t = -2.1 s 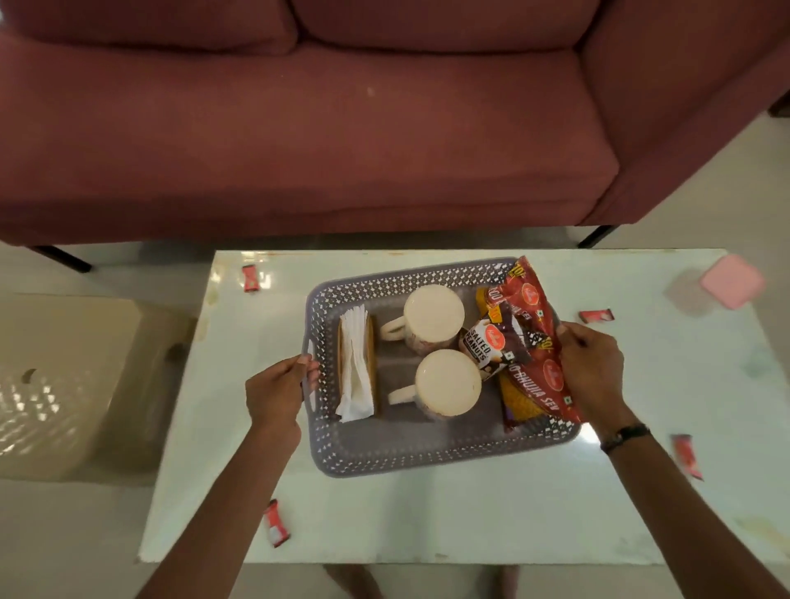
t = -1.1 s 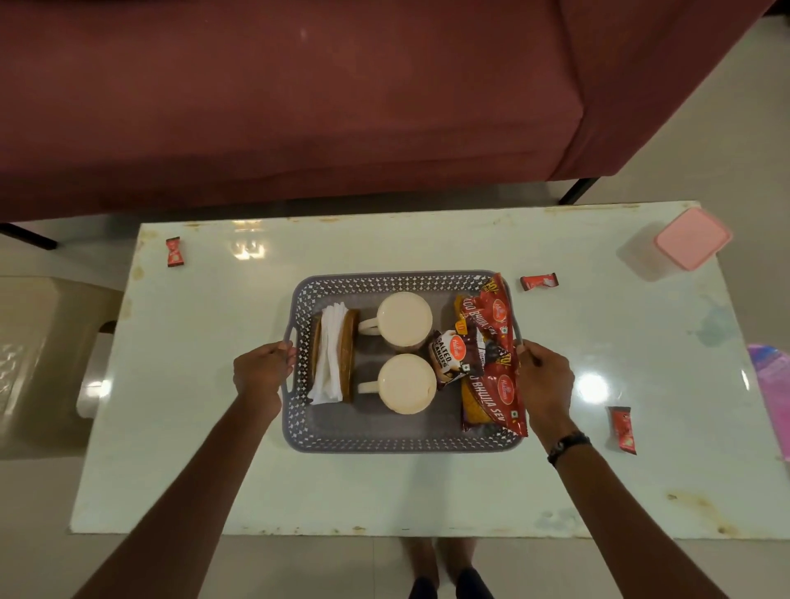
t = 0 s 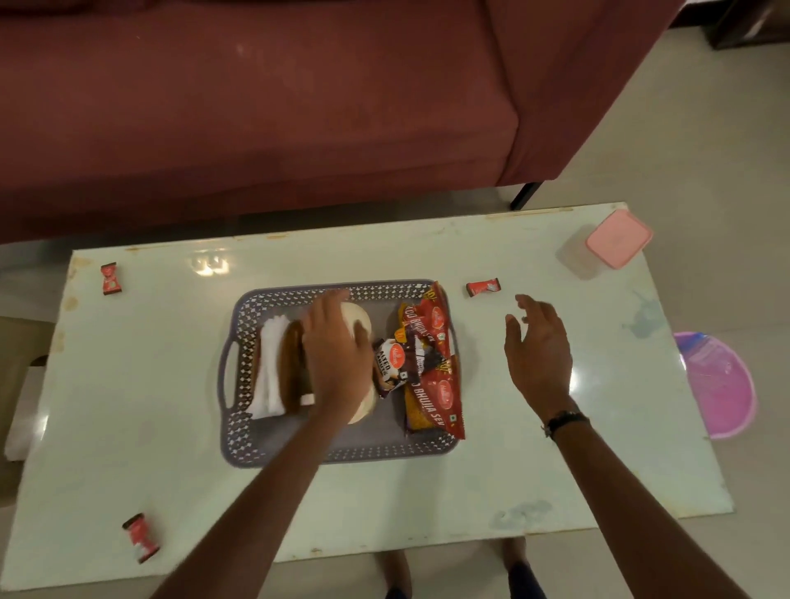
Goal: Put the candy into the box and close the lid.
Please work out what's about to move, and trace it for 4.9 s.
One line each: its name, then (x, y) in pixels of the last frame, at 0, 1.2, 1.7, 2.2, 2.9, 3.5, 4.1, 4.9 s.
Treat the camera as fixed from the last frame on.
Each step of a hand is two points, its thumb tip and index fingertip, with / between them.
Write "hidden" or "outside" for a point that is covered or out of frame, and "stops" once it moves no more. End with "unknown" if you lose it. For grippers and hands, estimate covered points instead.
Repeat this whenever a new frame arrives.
clear plastic box: (610, 246) (558, 354) (553, 355) (541, 344) (525, 347) stops
pink lid: (618, 238) (570, 348) (584, 346) (584, 329) (579, 319) stops
red wrapped candy: (483, 287) (483, 287) (483, 287) (483, 287) (483, 287) (482, 288) (522, 340) (522, 340)
red wrapped candy: (567, 425) (567, 425) (567, 425) (567, 425) (567, 425) (592, 385) (541, 350) (541, 350)
left hand: (357, 319)/(347, 291) (545, 321)/(554, 331) (523, 332)/(536, 348) (535, 327)/(531, 335) (503, 327)/(489, 326) (492, 288)/(484, 292) (550, 339)/(529, 337) (197, 480)/(192, 475)
right hand: (513, 316)/(521, 294) (583, 358)/(572, 313) (601, 356)/(581, 313) (605, 329)/(580, 306) (597, 362)/(609, 347) (588, 379)/(590, 374) (600, 332)/(588, 320) (248, 357)/(234, 356)

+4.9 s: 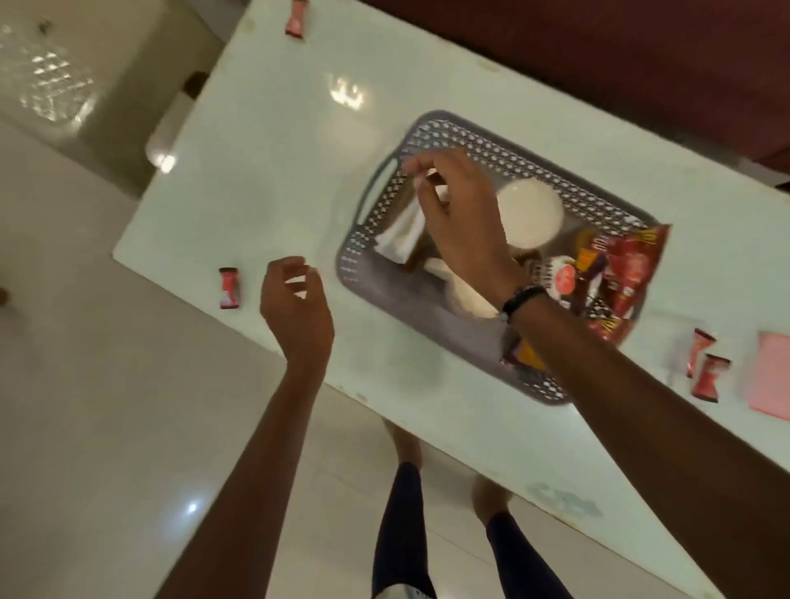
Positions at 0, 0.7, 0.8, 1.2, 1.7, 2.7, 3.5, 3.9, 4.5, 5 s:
pink lid: (774, 374) (774, 374) (774, 374) (774, 374) (774, 374) (774, 374) (774, 374) outside (731, 358) (716, 358)
red wrapped candy: (228, 288) (255, 198) (258, 198) (259, 198) (255, 198) (746, 362) (703, 352) (703, 352) (703, 349) hidden
red wrapped candy: (296, 17) (296, 17) (296, 17) (294, 17) (420, 108) outside (713, 380) (713, 380) hidden hidden
left hand: (308, 271)/(303, 263) (261, 199)/(249, 203) (262, 197)/(248, 199) (260, 196)/(244, 198) (262, 200)/(247, 201) (766, 370)/(740, 359) (700, 363)/(687, 334) (696, 364)/(688, 327) (713, 363)/(688, 324) (697, 365)/(683, 327)
right hand: (428, 178)/(412, 168) (287, 106)/(273, 69) (291, 84)/(276, 44) (281, 76)/(287, 26) (301, 215)/(285, 205) outside (765, 380)/outside outside (717, 351)/(747, 321) (705, 353)/(731, 323)

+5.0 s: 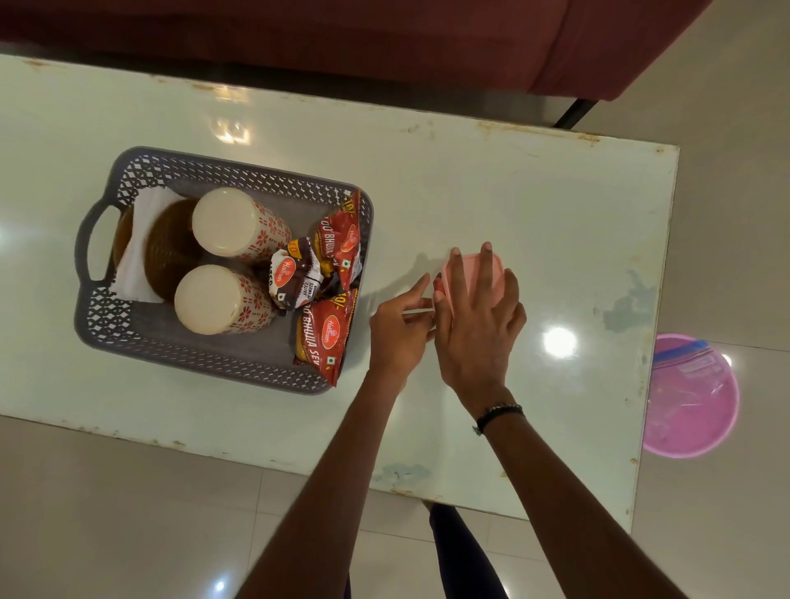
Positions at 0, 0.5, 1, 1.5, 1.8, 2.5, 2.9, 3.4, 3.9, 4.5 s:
clear plastic box: (454, 300) (484, 316) (488, 330) hidden hidden hidden hidden hidden hidden hidden
pink lid: (473, 294) (503, 319) (506, 333) (510, 332) (525, 327) (530, 326) (531, 324) (531, 324) (471, 332) (384, 324)
left hand: (439, 308)/(428, 277) (465, 322)/(465, 289) (484, 320)/(471, 295) (485, 320)/(475, 291) (500, 315)/(494, 288) (500, 348)/(493, 350) (503, 348)/(493, 351) (503, 348)/(492, 349) (447, 356)/(438, 361) (372, 356)/(354, 357)
right hand: (445, 295)/(464, 258) (479, 313)/(497, 277) (502, 317)/(518, 283) (530, 372)/(533, 359) (549, 364)/(548, 363) (544, 361)/(548, 364) (555, 289)/(552, 288) (558, 292)/(559, 286) (488, 339)/(508, 304) (403, 328)/(429, 295)

